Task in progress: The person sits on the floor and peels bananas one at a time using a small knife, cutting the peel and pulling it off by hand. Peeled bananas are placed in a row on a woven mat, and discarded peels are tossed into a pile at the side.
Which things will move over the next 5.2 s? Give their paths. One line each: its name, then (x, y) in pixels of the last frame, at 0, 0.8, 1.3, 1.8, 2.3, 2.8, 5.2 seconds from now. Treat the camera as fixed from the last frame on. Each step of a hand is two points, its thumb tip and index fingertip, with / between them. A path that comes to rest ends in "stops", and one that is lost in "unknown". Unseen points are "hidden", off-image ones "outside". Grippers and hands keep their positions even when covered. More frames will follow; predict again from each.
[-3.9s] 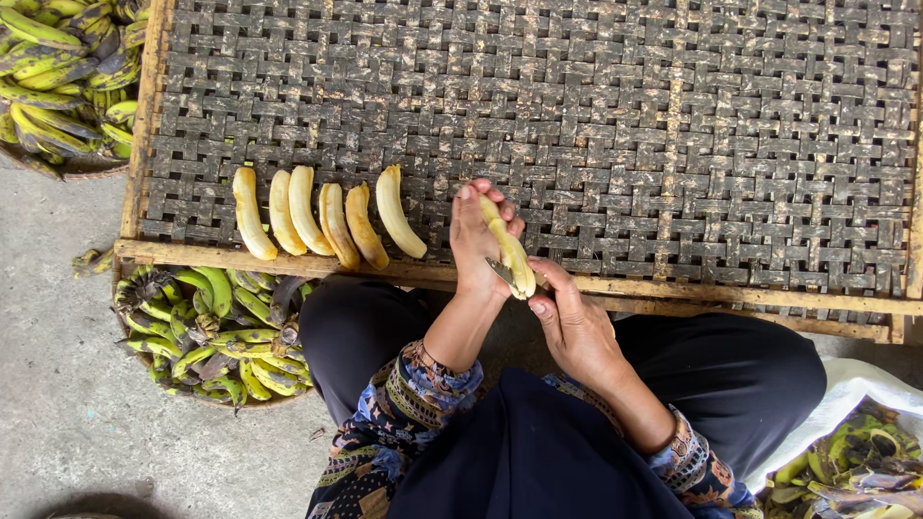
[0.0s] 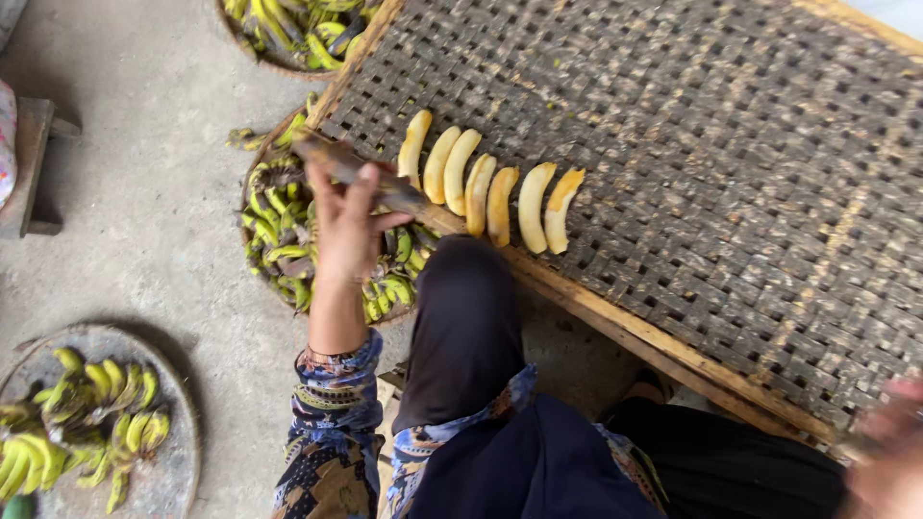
small knife: hidden (666, 291) (640, 300) (683, 304) (728, 308) (731, 289) hidden
large ripe banana: (361, 173) (630, 235) (643, 242) (642, 315) (660, 323) (665, 306) (615, 251)
dark banana peel: hidden hidden hidden (855, 306) (715, 279) hidden hidden
left hand: (375, 171)/(340, 143) (659, 244)/(637, 230) (653, 257)/(655, 231) (681, 314)/(669, 299) (679, 299)/(691, 294) (674, 287)/(667, 295) (608, 195)/(624, 195)
right hand: outside/(909, 347) (673, 313)/(699, 275) (656, 321)/(677, 301) (909, 339)/(919, 333) (716, 304)/(732, 288) (713, 297)/(715, 293) outside

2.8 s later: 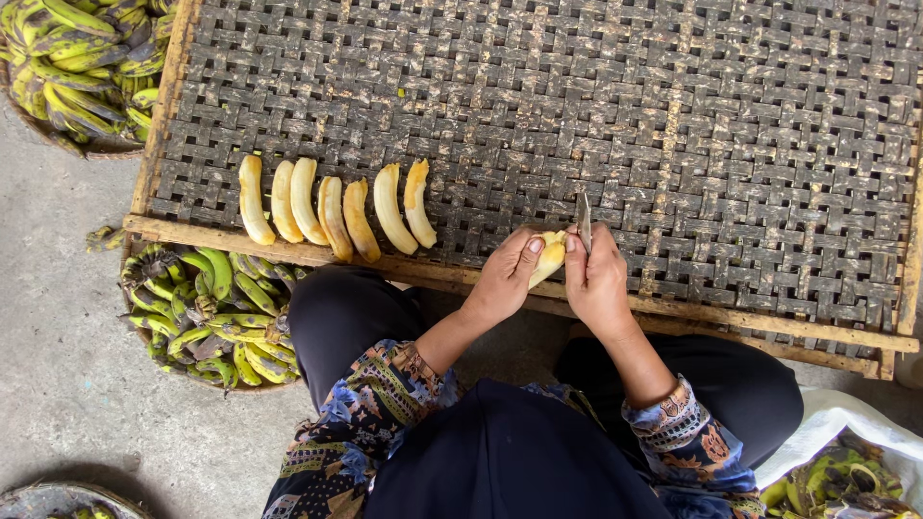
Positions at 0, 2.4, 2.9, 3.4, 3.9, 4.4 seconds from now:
small knife: (584, 225) hidden (481, 289) (486, 284) (482, 258) (499, 233)
large ripe banana: (545, 258) (477, 226) (467, 231) (472, 236) (490, 256) (506, 276)
left hand: (541, 239)/(543, 247) (440, 180)/(461, 172) (419, 181)/(441, 172) (424, 183)/(446, 186) (460, 197)/(483, 205) (502, 211)/(520, 224)
right hand: (572, 238)/(574, 233) outside/(905, 432) (498, 309)/(500, 270) (500, 303)/(504, 265) (504, 286)/(510, 251) (528, 262)/(535, 233)

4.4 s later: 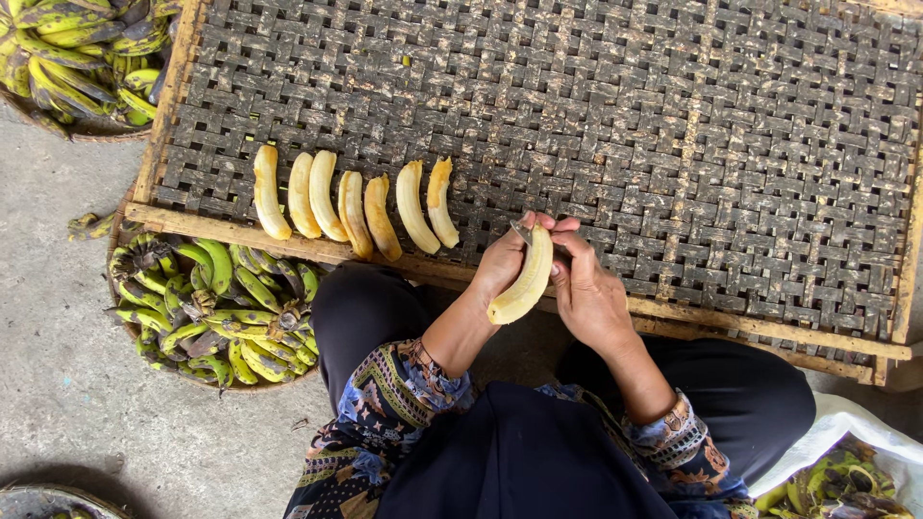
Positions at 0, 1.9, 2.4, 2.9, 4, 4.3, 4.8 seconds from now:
small knife: (525, 235) hidden hidden hidden (708, 222) (718, 224) (676, 219)
large ripe banana: (529, 278) (474, 208) stops
small bunch of green bananas: hidden (262, 299) (249, 324) (364, 230) (620, 210) (609, 223) (610, 226)
small banana: hidden hidden hidden hidden (648, 213) (638, 229) (567, 187)
left hand: (527, 212)/(546, 227) (275, 308)/(267, 275) (238, 333)/(230, 312) (354, 255)/(347, 206) (616, 250)/(628, 221) (599, 226)/(601, 218) (600, 194)/(591, 171)

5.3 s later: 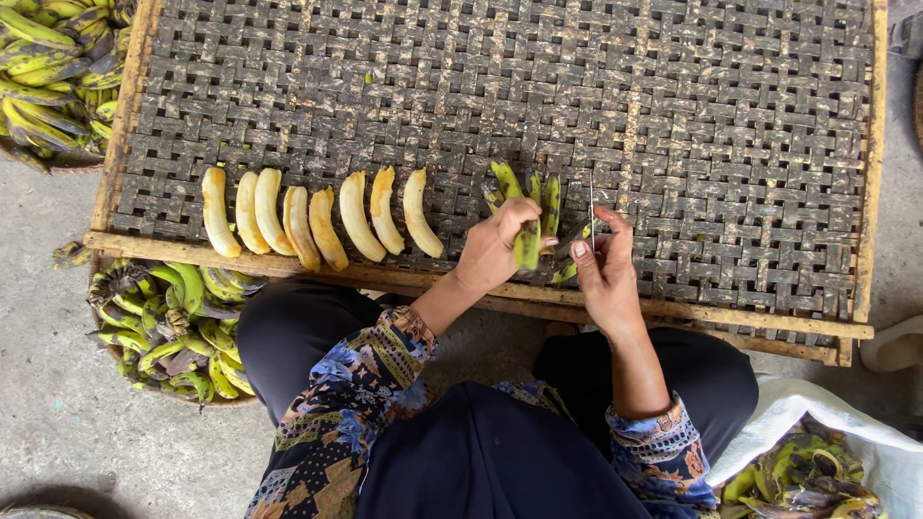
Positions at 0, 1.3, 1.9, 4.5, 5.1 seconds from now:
small knife: (591, 219) (560, 230) (639, 231) hidden (485, 292)
small banana: (525, 238) (526, 240) (486, 194) (483, 244) (477, 245)
left hand: (560, 242)/(535, 207) (524, 252)/(532, 221) (474, 199)/(464, 159) (457, 198)/(481, 196) (455, 201)/(472, 198)
right hand: (577, 243)/(601, 209) (561, 252)/(557, 237) (649, 230)/(637, 214) unknown

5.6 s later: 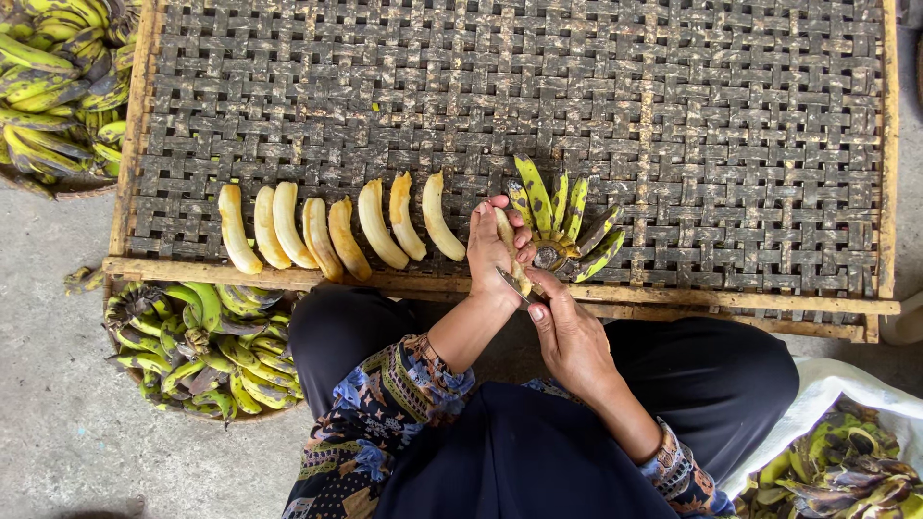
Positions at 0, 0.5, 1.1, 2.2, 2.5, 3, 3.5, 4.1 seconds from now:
small knife: (516, 285) (518, 260) (519, 235) (748, 224) (613, 237) (678, 211) (553, 265) (571, 247)
small banana: (511, 251) (529, 268) (535, 281) (727, 247) (735, 251) stops
small banana: (601, 257) (601, 257) (601, 257) (601, 257) (601, 257) (639, 238) (548, 225) (557, 269)
left hand: (483, 206)/(501, 205) (505, 219)/(526, 224) (516, 226)/(536, 228) (560, 280)/(580, 259) (576, 268)/(572, 244) (589, 282)/(574, 249) (550, 222)/(543, 207) (565, 268)/(563, 227)
right hand: (532, 306)/(533, 270) (541, 287)/(543, 251) (547, 267)/(543, 234) (704, 234)/(758, 218) (597, 283)/(609, 232) (631, 236)/(646, 217) (558, 294)/(570, 246) (583, 262)/(594, 229)

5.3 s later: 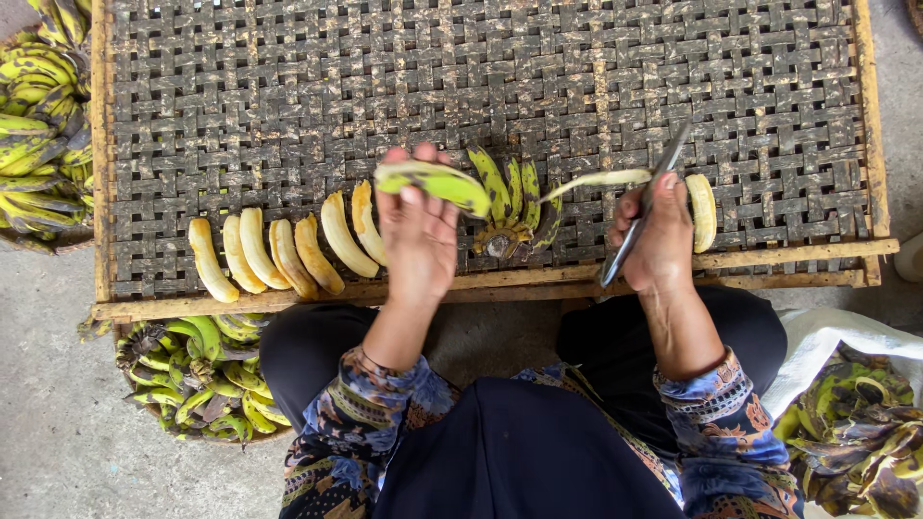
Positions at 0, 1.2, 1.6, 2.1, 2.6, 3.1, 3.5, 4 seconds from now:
small knife: (649, 199) (579, 230) (557, 222) (583, 231) (731, 324) (878, 476) (851, 341) hidden
small banana: (433, 183) (507, 260) (510, 254) (506, 250) (476, 238) stops
green banana peel with pale inside: (603, 179) (530, 239) (537, 248) (542, 232) (814, 288) outside outside (870, 444)
left hand: (414, 192)/(410, 160) (501, 232)/(496, 206) (512, 227)/(515, 209) (493, 228)/(506, 221) (449, 220)/(475, 199) (446, 216)/(469, 203) (440, 218)/(465, 208) (444, 218)/(467, 210)
right hand: (667, 170)/(646, 186) (551, 235)/(546, 231) (514, 264)/(534, 230) (535, 240)/(535, 241) (810, 298)/(845, 287) (854, 360)/(902, 396) (802, 337)/(832, 357) (818, 361)/(863, 379)

